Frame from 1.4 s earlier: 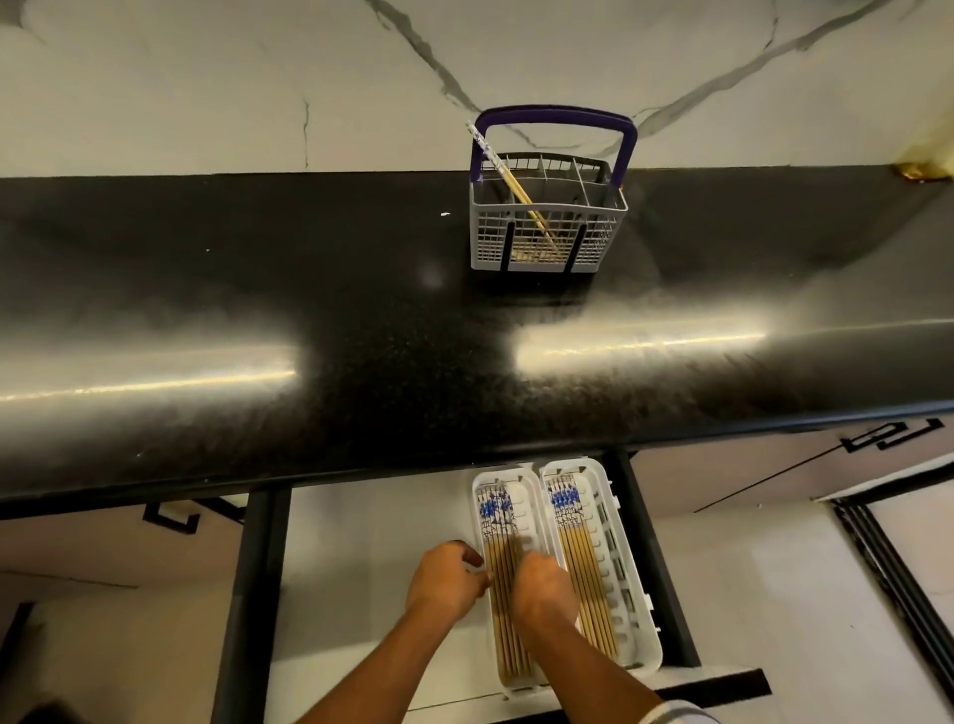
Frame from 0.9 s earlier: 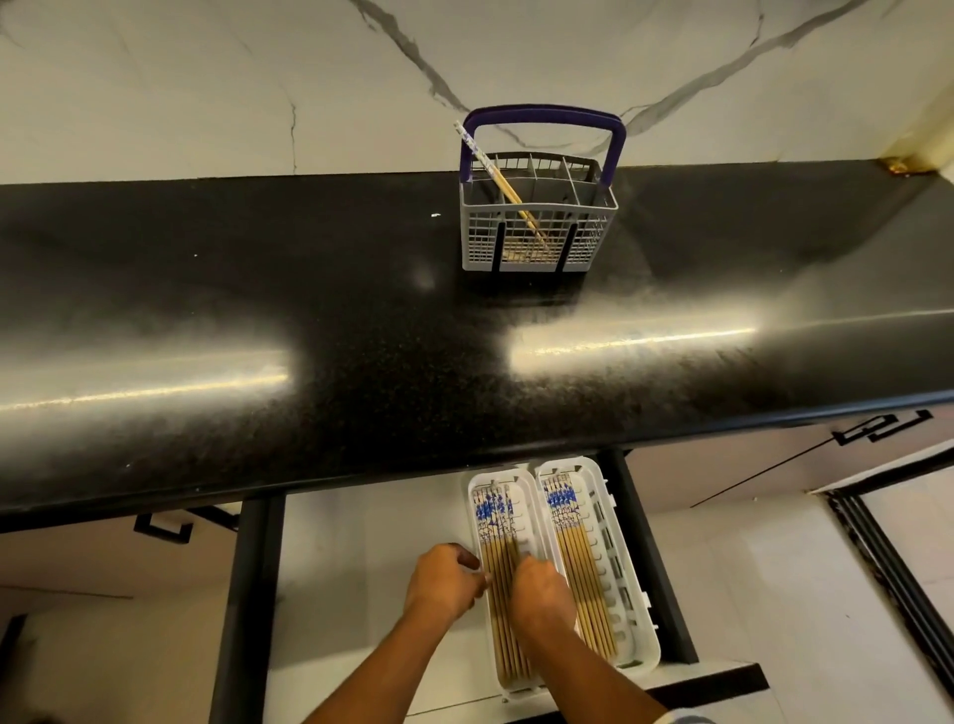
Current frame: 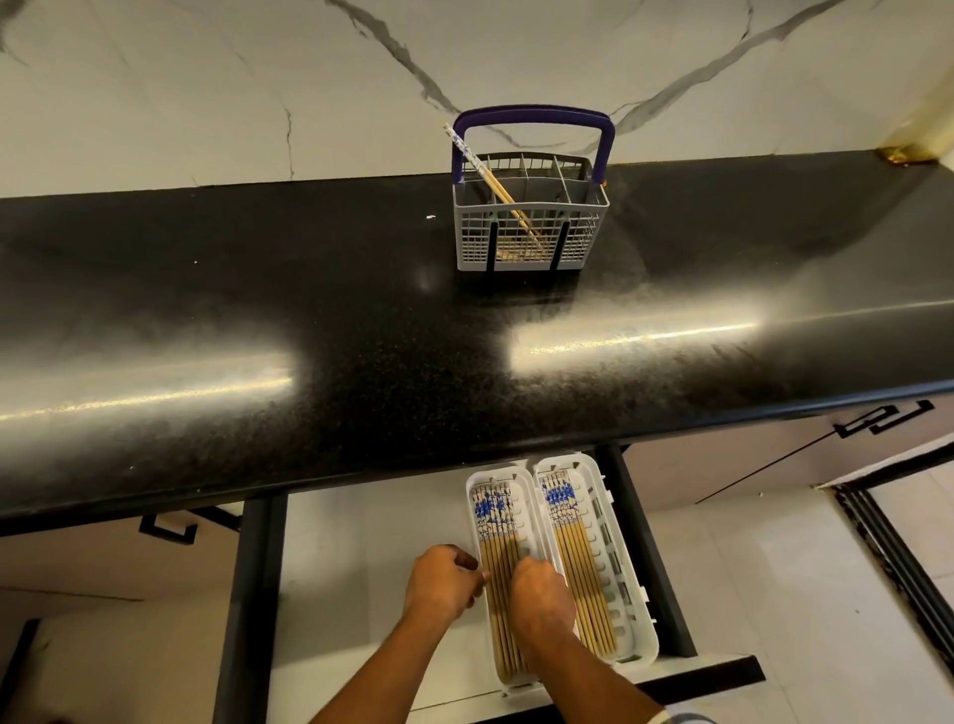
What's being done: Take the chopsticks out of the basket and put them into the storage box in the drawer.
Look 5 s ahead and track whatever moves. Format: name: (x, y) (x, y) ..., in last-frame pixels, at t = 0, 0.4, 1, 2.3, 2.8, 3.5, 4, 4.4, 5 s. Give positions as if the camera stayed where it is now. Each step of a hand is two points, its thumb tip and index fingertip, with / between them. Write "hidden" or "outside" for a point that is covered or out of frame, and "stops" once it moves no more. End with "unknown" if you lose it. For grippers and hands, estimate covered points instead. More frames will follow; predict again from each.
wooden chopstick with blue-white top: (495, 187) (495, 187) (495, 187) (487, 176) (504, 35) outside outside outside (533, 533)
wooden chopstick with blue-white top: (499, 188) (499, 188) (499, 188) (493, 175) (511, 35) outside outside outside (634, 519)
left hand: (486, 569)/(477, 567) (486, 571)/(476, 567) (491, 550)/(471, 559) (413, 259)/(421, 277) (446, 99)/(459, 104) outside outside outside (556, 545)/(555, 554)
right hand: (515, 581)/(518, 569) (513, 578)/(510, 566) (514, 582)/(512, 576) (482, 171)/(487, 183) outside/(493, 8) outside unknown

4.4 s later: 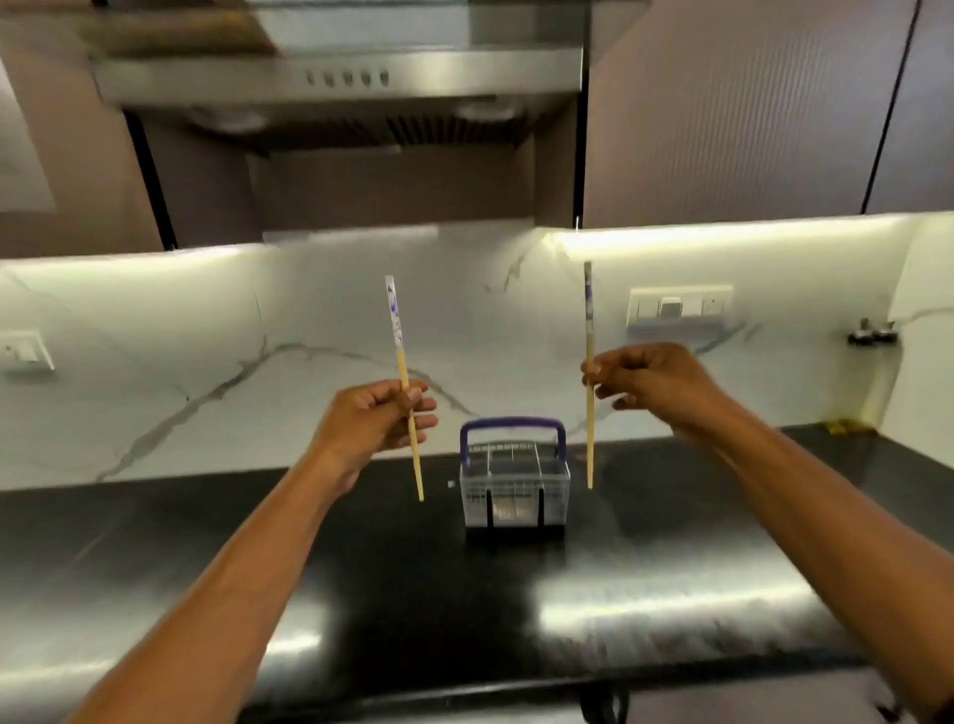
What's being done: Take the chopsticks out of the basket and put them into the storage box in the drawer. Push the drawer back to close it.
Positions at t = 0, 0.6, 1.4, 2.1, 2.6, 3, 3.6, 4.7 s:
wooden chopstick with blue-white top: (405, 388) outside outside hidden hidden hidden hidden hidden
wooden chopstick with blue-white top: (590, 375) outside outside hidden hidden hidden hidden hidden
left hand: (417, 396)/(428, 392) outside outside outside outside outside outside outside/(439, 638)
right hand: (589, 368)/(582, 370) outside outside outside outside outside outside (601, 711)/(580, 634)

